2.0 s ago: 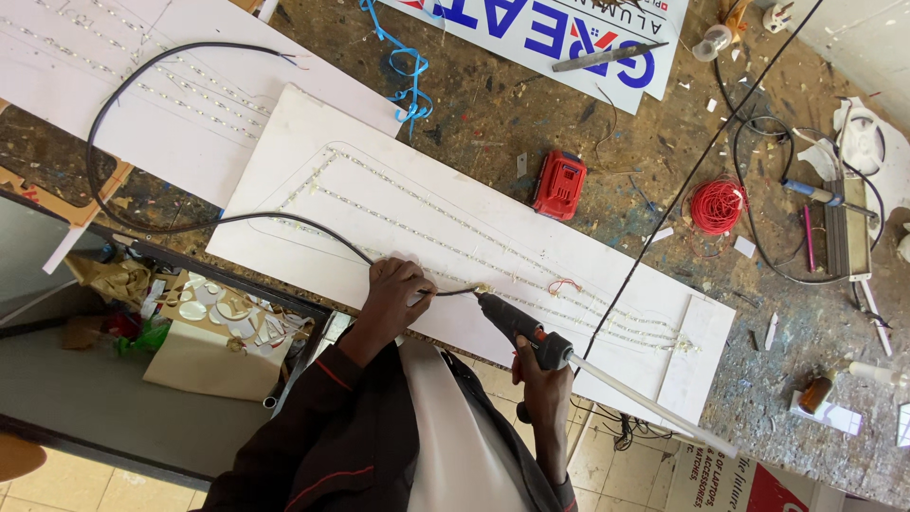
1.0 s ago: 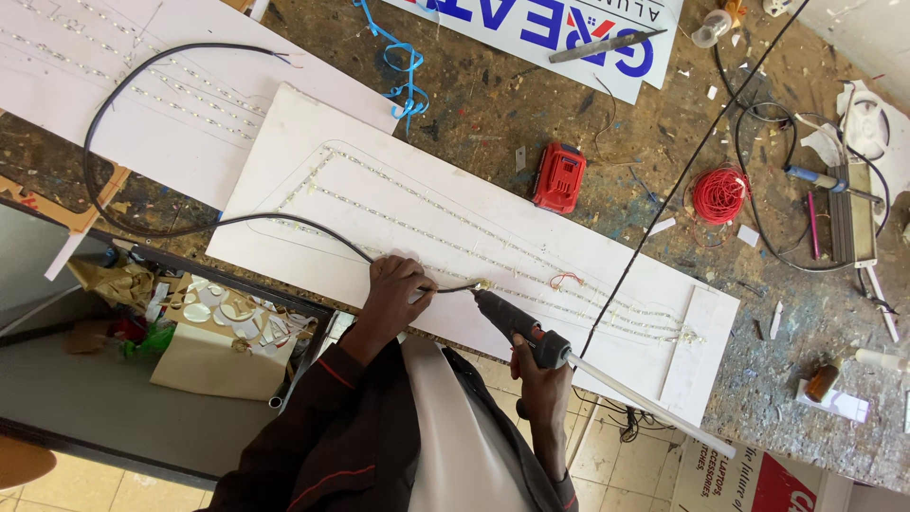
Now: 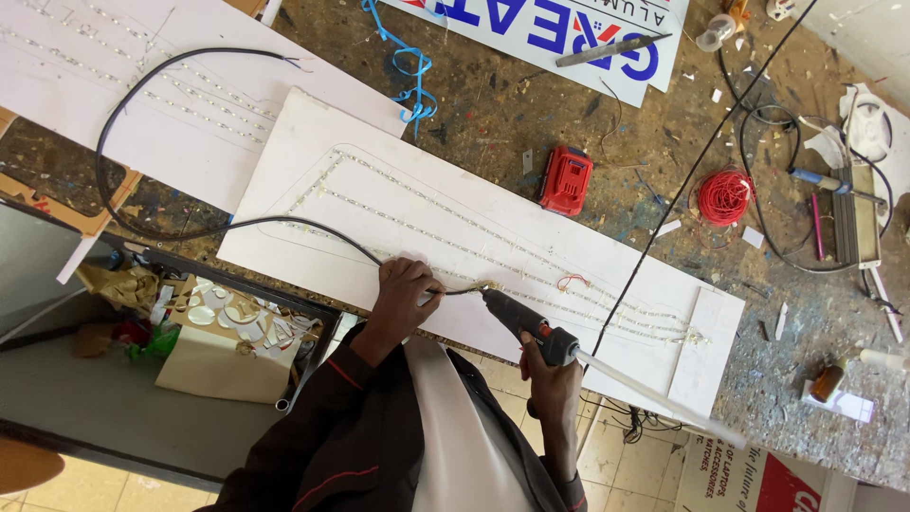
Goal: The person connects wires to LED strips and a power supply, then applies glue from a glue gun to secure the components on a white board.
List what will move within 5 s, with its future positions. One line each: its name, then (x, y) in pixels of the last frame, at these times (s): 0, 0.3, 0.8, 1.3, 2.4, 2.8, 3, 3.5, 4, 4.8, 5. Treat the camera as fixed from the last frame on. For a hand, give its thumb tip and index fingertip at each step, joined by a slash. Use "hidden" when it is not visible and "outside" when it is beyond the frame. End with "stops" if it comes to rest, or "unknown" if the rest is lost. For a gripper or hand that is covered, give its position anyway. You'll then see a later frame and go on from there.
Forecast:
black hot glue gun: (532, 327) (537, 331) (536, 330) (513, 334) (486, 329) (486, 330) (488, 326) (487, 332) (486, 333) (486, 334) (482, 327)
left hand: (440, 294)/(440, 294) (440, 294)/(441, 293) (441, 294)/(439, 293) (437, 295)/(438, 289) (414, 284)/(414, 291) stops
right hand: (525, 334)/(524, 364) (531, 341)/(524, 350) (532, 337)/(534, 335) (509, 338)/(502, 354) (479, 336)/(479, 373) stops

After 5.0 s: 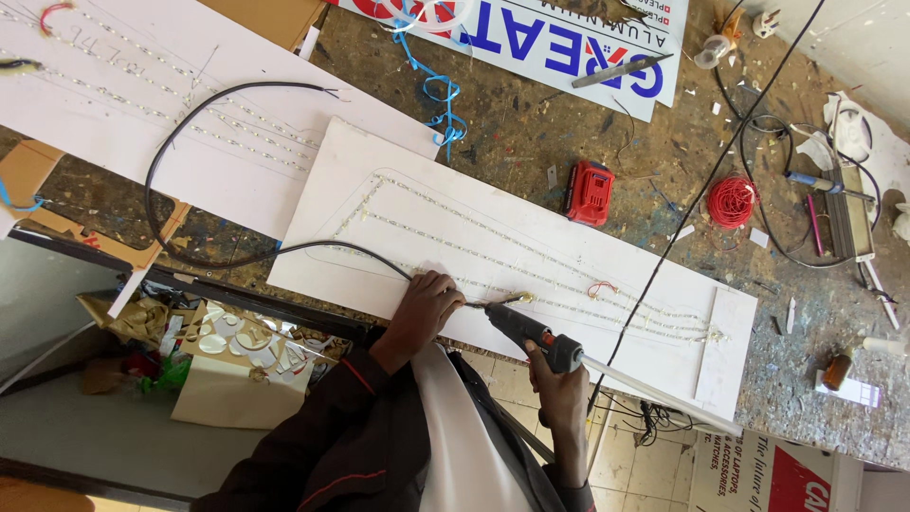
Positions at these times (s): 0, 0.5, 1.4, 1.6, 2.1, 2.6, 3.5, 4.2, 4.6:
black hot glue gun: (535, 337) (538, 336) (509, 337) (507, 334) (503, 331) (502, 334) (502, 327) (510, 332) (510, 333)
thick black cable with stripped ends: (209, 265) (213, 266) (203, 280) stops
left hand: (463, 303)/(460, 306) (410, 286)/(409, 270) (408, 294)/(401, 284) (426, 298)/(419, 292) (435, 298)/(432, 299) stops
right hand: (531, 345)/(534, 378) (537, 348)/(534, 345) (507, 348)/(509, 356) (505, 342)/(506, 357) (500, 338)/(502, 370) (495, 343)/(505, 377) (498, 335)/(502, 366) (506, 341)/(507, 366) (506, 341)/(508, 373)

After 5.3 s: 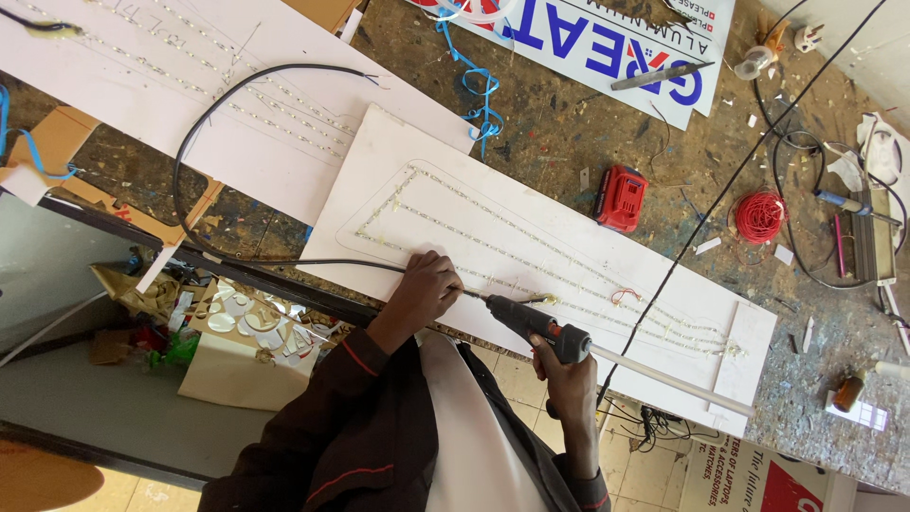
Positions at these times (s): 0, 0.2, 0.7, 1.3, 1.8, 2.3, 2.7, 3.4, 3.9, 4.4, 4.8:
black hot glue gun: (540, 329) (539, 329) (541, 326) (556, 328) (561, 326) (564, 327) (534, 340) (523, 335) (535, 338) (537, 339) (599, 333)
right hand: (535, 338)/(535, 349) (534, 342)/(533, 351) (537, 338)/(536, 347) (549, 346)/(565, 351) (555, 339)/(564, 341) (559, 342)/(559, 339) (531, 349)/(539, 372) (516, 346)/(532, 354) (524, 351)/(543, 359) (528, 347)/(544, 358) (590, 341)/(598, 345)

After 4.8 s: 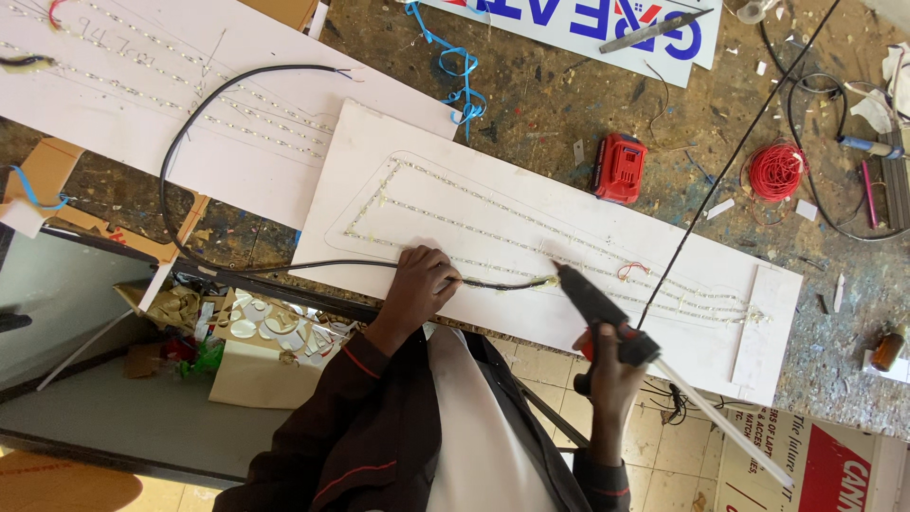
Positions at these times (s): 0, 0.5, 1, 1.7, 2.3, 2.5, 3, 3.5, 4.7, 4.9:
black hot glue gun: (603, 313) (584, 319) (576, 326) (565, 331) (567, 332) (568, 332) (571, 331) (573, 325) (569, 321) (577, 325)
left hand: (459, 282)/(455, 281) (459, 280)/(455, 280) (440, 273)/(443, 269) (432, 277)/(432, 276) stops
right hand: (593, 321)/(603, 325) (579, 330)/(590, 332) (570, 334)/(572, 347) (558, 337)/(563, 361) (561, 336)/(566, 357) (565, 338)/(569, 359) (565, 336)/(568, 361) (569, 330)/(565, 353) (564, 327)/(562, 345) (572, 330)/(568, 343)

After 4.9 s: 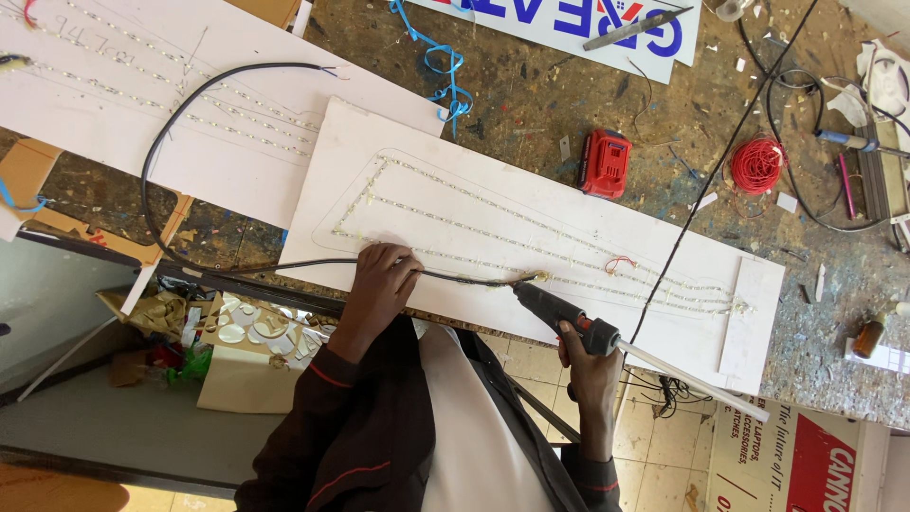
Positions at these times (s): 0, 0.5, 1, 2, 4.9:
black hot glue gun: (566, 319) (573, 320) (661, 315) (895, 308) (874, 237)
thick black cable with stripped ends: (210, 270) (210, 270) (220, 263) (193, 246) (193, 246)
pink pencil: (846, 186) (846, 186) (846, 186) (846, 186) (657, 252)
left hand: (419, 273)/(420, 271) (417, 271)/(419, 269) (431, 275)/(434, 259) (794, 221)/(784, 223) (827, 250)/(809, 238)
right hand: (561, 324)/(558, 337) (568, 327)/(564, 347) (667, 326)/(659, 324) (877, 312)/(874, 298) (674, 281)/(677, 280)

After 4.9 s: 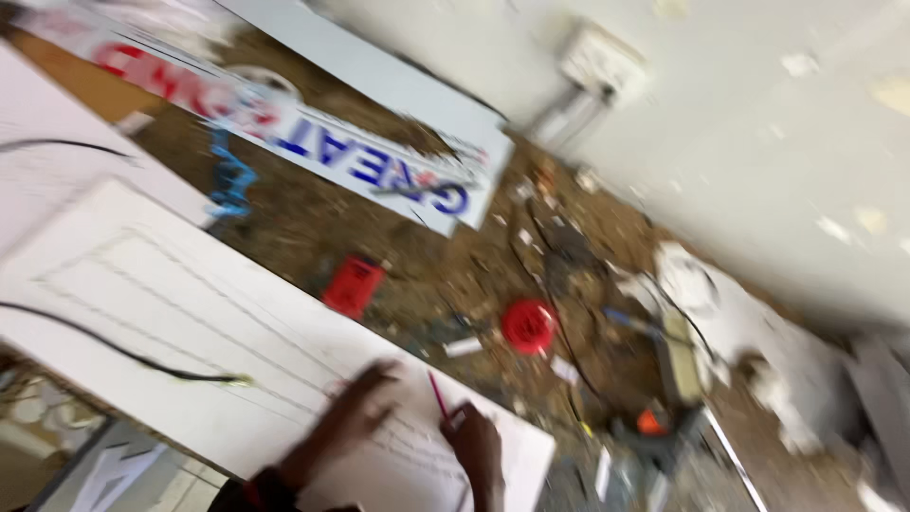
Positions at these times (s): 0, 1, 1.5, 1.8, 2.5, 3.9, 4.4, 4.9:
thick black cable with stripped ends: (43, 316) (43, 316) outside outside outside outside outside outside
red battery pack: (353, 286) (345, 280) (256, 262) (239, 264) stops
pink pencil: (438, 397) (458, 404) stops
left hand: (485, 396)/(489, 384) (39, 263)/(45, 269) (103, 148)/(109, 146) (72, 168)/(69, 164) (189, 290)/(187, 289) (206, 288)/(217, 289) (215, 278)/(217, 294) (207, 283)/(210, 292)
right hand: (447, 434)/(455, 434) (318, 265)/(370, 263) (224, 253)/(300, 251) (228, 245)/(293, 249) (209, 288)/(215, 292) (225, 289)/(226, 299) (221, 289)/(223, 299) (214, 286)/(216, 297)

